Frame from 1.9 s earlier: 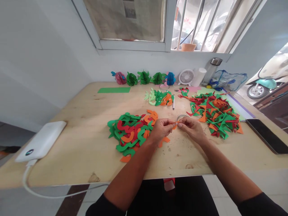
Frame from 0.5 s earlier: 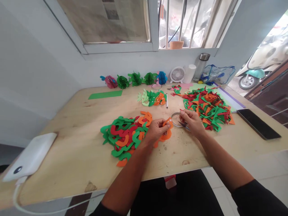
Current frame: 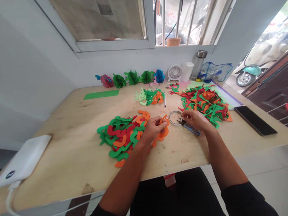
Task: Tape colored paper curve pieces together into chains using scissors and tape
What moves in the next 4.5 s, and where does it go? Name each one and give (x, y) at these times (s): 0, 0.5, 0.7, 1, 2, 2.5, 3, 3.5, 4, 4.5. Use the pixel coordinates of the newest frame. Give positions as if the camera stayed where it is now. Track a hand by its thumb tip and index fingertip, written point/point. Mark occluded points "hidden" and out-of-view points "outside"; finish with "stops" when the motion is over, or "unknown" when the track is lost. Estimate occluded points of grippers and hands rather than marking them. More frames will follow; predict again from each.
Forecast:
orange paper curve chain: (163, 129) (164, 129) (164, 129) (164, 130) (164, 130) (163, 129) (162, 128) (160, 123) (156, 119) (159, 119)
left hand: (169, 123)/(166, 125) (169, 123)/(167, 125) (169, 124)/(167, 125) (169, 123)/(166, 125) (169, 123)/(167, 125) (168, 122)/(167, 124) (167, 121)/(166, 123) (163, 118)/(162, 120) (158, 115)/(157, 118) (162, 116)/(160, 117)
right hand: (185, 119)/(182, 119) (185, 120)/(182, 120) (185, 121)/(182, 121) (185, 120)/(182, 119) (183, 118)/(183, 120) (183, 117)/(183, 119) (184, 117)/(185, 119) (181, 112)/(183, 115) (160, 124)/(163, 126) (164, 120)/(166, 123)

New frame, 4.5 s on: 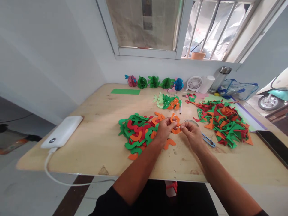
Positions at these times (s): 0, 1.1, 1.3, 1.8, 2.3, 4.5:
orange paper curve chain: (176, 124) (178, 123) (178, 122) (179, 122) (180, 123) (183, 123)
left hand: (180, 122)/(176, 122) (184, 124)/(182, 126) (183, 125)/(182, 125) (184, 125)/(183, 124) (186, 125)/(183, 125) (181, 120)/(181, 124)
right hand: (180, 126)/(181, 129) (184, 124)/(184, 125) (184, 124)/(184, 125) (185, 123)/(184, 125) (184, 123)/(184, 125) (187, 122)/(186, 125)

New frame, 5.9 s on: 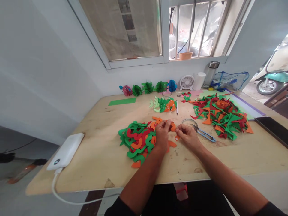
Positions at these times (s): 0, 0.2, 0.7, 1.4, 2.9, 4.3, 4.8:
orange paper curve chain: (173, 128) (173, 128) (179, 122) (183, 119) (170, 107) stops
thin white tape roll: (189, 124) (189, 124) (189, 124) (189, 124) (189, 124) (190, 114) (191, 115)
blue thread snip scissors: (205, 134) (205, 134) (205, 134) (205, 134) (201, 131) (203, 113) (206, 116)
left hand: (171, 120)/(172, 125) (170, 120)/(171, 125) (179, 123)/(178, 126) (178, 125)/(177, 132) (181, 131)/(184, 133) (189, 123)/(189, 124) (191, 126)/(191, 126)
right hand: (176, 130)/(177, 134) (176, 131)/(177, 135) (180, 124)/(180, 128) (184, 121)/(183, 125) (203, 134)/(203, 131) (206, 114)/(202, 119) (200, 119)/(199, 119)

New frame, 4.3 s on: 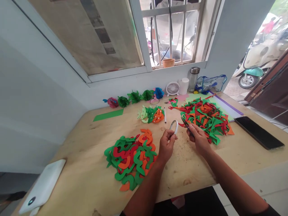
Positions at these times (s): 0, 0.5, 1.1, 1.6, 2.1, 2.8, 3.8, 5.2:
blue thread snip scissors: (186, 124) (190, 127) (189, 126) (190, 127) (187, 130) (182, 130) (181, 131) (182, 133)
left hand: (175, 135)/(175, 136) (177, 138)/(177, 137) (177, 139)/(179, 137) (176, 137)/(179, 131) (172, 134)/(173, 129) (174, 136)/(175, 131) (173, 135)/(173, 129) (174, 136)/(176, 131)
right hand: (189, 126)/(186, 129) (185, 130)/(184, 128) (184, 131)/(185, 132) (184, 132)/(187, 135) (188, 128)/(183, 132) (183, 131)/(180, 138) (181, 134)/(181, 137) (181, 135)/(178, 137)

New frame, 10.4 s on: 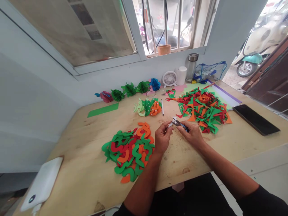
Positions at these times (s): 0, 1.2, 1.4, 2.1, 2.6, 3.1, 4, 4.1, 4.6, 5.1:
thin white tape roll: (171, 124) (171, 124) (171, 124) (171, 124) (172, 123) (177, 122) (182, 122) stops
blue thread snip scissors: (181, 125) (181, 126) (181, 126) (181, 126) (183, 124) (189, 120) (182, 126) (182, 126) (180, 128) (179, 129)
left hand: (173, 127)/(172, 121) (173, 127)/(172, 122) (173, 127)/(172, 122) (173, 127)/(172, 122) (173, 129)/(174, 122) (180, 126)/(181, 119) (171, 123)/(175, 125) (171, 123)/(175, 124) (172, 125)/(171, 124) (171, 126)/(170, 125)
right hand: (178, 128)/(178, 127) (177, 129)/(177, 128) (177, 129)/(177, 128) (178, 128)/(177, 128) (180, 126)/(181, 123) (186, 123)/(186, 122) (180, 129)/(181, 124) (179, 130)/(180, 125) (177, 131)/(178, 127) (176, 132)/(178, 127)

